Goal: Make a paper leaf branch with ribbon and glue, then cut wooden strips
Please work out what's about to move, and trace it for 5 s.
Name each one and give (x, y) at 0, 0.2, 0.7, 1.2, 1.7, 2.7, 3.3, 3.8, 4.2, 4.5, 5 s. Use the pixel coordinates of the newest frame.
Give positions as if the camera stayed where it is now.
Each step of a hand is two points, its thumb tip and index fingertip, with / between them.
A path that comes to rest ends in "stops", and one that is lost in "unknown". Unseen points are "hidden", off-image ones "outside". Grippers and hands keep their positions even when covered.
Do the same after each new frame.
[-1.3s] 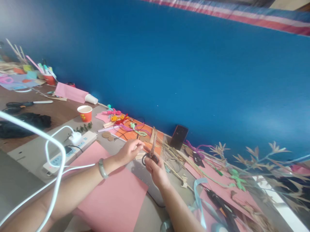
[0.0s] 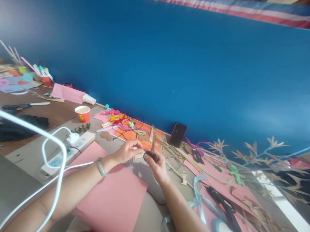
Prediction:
black-handled scissors: (152, 152) (156, 150) (155, 151) (153, 151) (153, 150) (145, 159) (136, 167) (140, 162) (141, 161) (141, 160) (142, 159)
small tan paper piece: (140, 146) (140, 145) (141, 145) (140, 145) (139, 145) (136, 144) (136, 144) (135, 149) stops
left hand: (145, 150)/(141, 151) (143, 149)/(140, 150) (145, 150)/(144, 147) (144, 147)/(142, 149) (142, 144)/(144, 147) (139, 145)/(139, 148) (135, 136)/(136, 142) (141, 143)/(136, 150) (140, 143)/(136, 152) (140, 143)/(139, 151) (141, 147)/(138, 149)
right hand: (146, 155)/(144, 152) (149, 153)/(147, 151) (149, 154)/(147, 151) (147, 156)/(145, 150) (148, 156)/(144, 148) (140, 163)/(139, 147) (139, 170)/(139, 148) (146, 161)/(139, 147) (146, 159)/(139, 147) (147, 158)/(140, 147) (148, 157)/(140, 148)

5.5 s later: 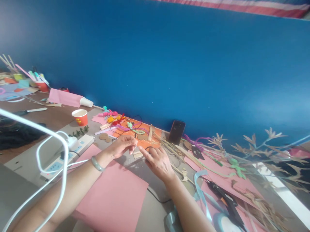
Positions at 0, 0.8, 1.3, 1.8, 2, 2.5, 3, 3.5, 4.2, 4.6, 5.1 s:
black-handled scissors: (141, 158) (141, 161) (145, 161) (155, 150) (156, 147) (160, 146) (157, 148) (154, 148) (156, 147) stops
small tan paper piece: (133, 148) hidden hidden (134, 145) (134, 144) (141, 151) (142, 151) (140, 152) (141, 152) (141, 152) (135, 139)
left hand: (136, 141)/(134, 145) (138, 144)/(141, 145) (135, 144)/(135, 148) (137, 141)/(137, 142) (133, 142)/(134, 145) (143, 151)/(138, 156) (145, 154)/(138, 158) (144, 155)/(137, 159) (144, 150)/(137, 159) (144, 151)/(137, 157) (140, 145)/(137, 149)
right hand: (147, 155)/(139, 146) (146, 162)/(140, 145) (139, 166)/(138, 144) (149, 154)/(146, 141) (149, 151)/(148, 142) (147, 150)/(150, 144) (143, 154)/(148, 146) (143, 156)/(144, 149) (146, 151)/(146, 144) (145, 152)/(147, 144) (145, 154)/(146, 146)

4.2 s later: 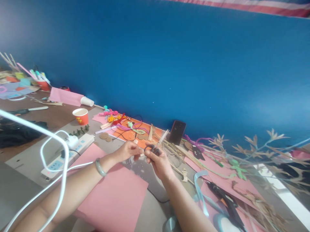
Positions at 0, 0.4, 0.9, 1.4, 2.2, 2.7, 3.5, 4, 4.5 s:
black-handled scissors: (156, 147) (157, 148) (157, 148) (160, 146) (159, 147) (156, 148) (159, 146) (161, 146) (166, 144)
small tan paper piece: (141, 152) (141, 152) (135, 139) stops
wide crinkled tan paper strip: (140, 157) (140, 157) (140, 157) (143, 152) (145, 149) (142, 153) (142, 148) (144, 147) (154, 145)
left hand: (144, 150)/(138, 158) (144, 151)/(138, 157) (141, 144)/(137, 149) (141, 149)/(139, 151) (142, 146)/(140, 148) (146, 153)/(142, 157) (143, 148)/(141, 149) (141, 146)/(139, 149) (139, 142)/(137, 142)
right hand: (146, 151)/(147, 144) (145, 152)/(147, 144) (145, 154)/(146, 146) (151, 146)/(152, 142) (149, 150)/(151, 146) (145, 151)/(148, 148) (148, 149)/(153, 151) (151, 148)/(155, 149) (156, 147)/(158, 148)

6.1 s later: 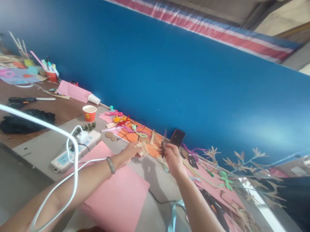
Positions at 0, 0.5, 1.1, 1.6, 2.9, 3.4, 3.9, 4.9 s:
black-handled scissors: (163, 145) (166, 163) (160, 178) (154, 174) (152, 173) stops
wide crinkled tan paper strip: (142, 150) (143, 149) (144, 150) (147, 153) (147, 155) (146, 155) (149, 158) (148, 161)
left hand: (145, 149)/(145, 149) (146, 149)/(145, 148) (147, 153)/(146, 149) (149, 157)/(146, 152) (148, 157)/(144, 149) (148, 158)/(144, 149) (150, 162)/(146, 153) (149, 165)/(146, 156)
right hand: (165, 147)/(167, 145) (162, 170)/(163, 167) (157, 182)/(161, 185) (150, 175)/(157, 181) (149, 174)/(154, 181) (149, 174)/(157, 183) unknown

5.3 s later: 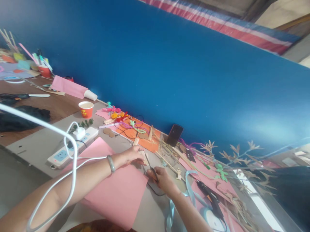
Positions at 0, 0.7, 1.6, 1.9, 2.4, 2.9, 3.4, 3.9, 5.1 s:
black-handled scissors: (151, 168) (145, 153) (161, 153) (162, 154) (162, 155) (156, 157) (161, 156) (159, 156) (158, 157)
wide crinkled tan paper strip: (145, 157) (140, 152) (149, 154) (149, 153) (149, 154) (149, 156) (150, 155) (149, 155) (147, 158)
left hand: (148, 159)/(145, 151) (142, 149)/(143, 148) (149, 157)/(147, 151) (148, 155)/(145, 150) (148, 154)/(147, 152) (153, 156)/(149, 156) (151, 158)/(149, 154) (147, 157)/(148, 156) (152, 157)/(148, 157)
right hand: (148, 170)/(156, 179) (142, 153)/(146, 156) (153, 154)/(159, 156) (153, 154)/(160, 157) (154, 154)/(160, 156) (150, 157)/(156, 158) (154, 155)/(160, 157) (151, 155)/(158, 158) (150, 157)/(156, 159)

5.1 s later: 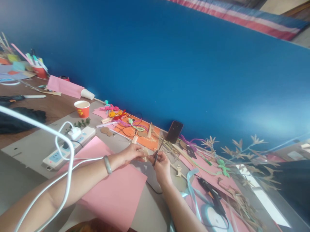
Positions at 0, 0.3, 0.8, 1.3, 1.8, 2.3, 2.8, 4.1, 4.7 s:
black-handled scissors: (156, 155) (158, 154) (160, 153) (163, 152) (159, 154) (161, 154) (166, 153) hidden (154, 152)
wide crinkled tan paper strip: (145, 156) (145, 160) (146, 159) (145, 159) (145, 159) (145, 158) (143, 153) (142, 150) (142, 150)
left hand: (150, 155)/(147, 155) (149, 159)/(145, 159) (148, 160)/(145, 158) (147, 160)/(144, 158) (147, 160)/(144, 158) (147, 159)/(144, 157) (147, 155)/(143, 152) (145, 151)/(142, 149) (147, 151)/(143, 149)
right hand: (148, 155)/(155, 157) (149, 155)/(156, 155) (150, 154)/(157, 156) (153, 152)/(159, 155) (150, 154)/(158, 156) (152, 153)/(159, 155) (158, 151)/(165, 154) unknown

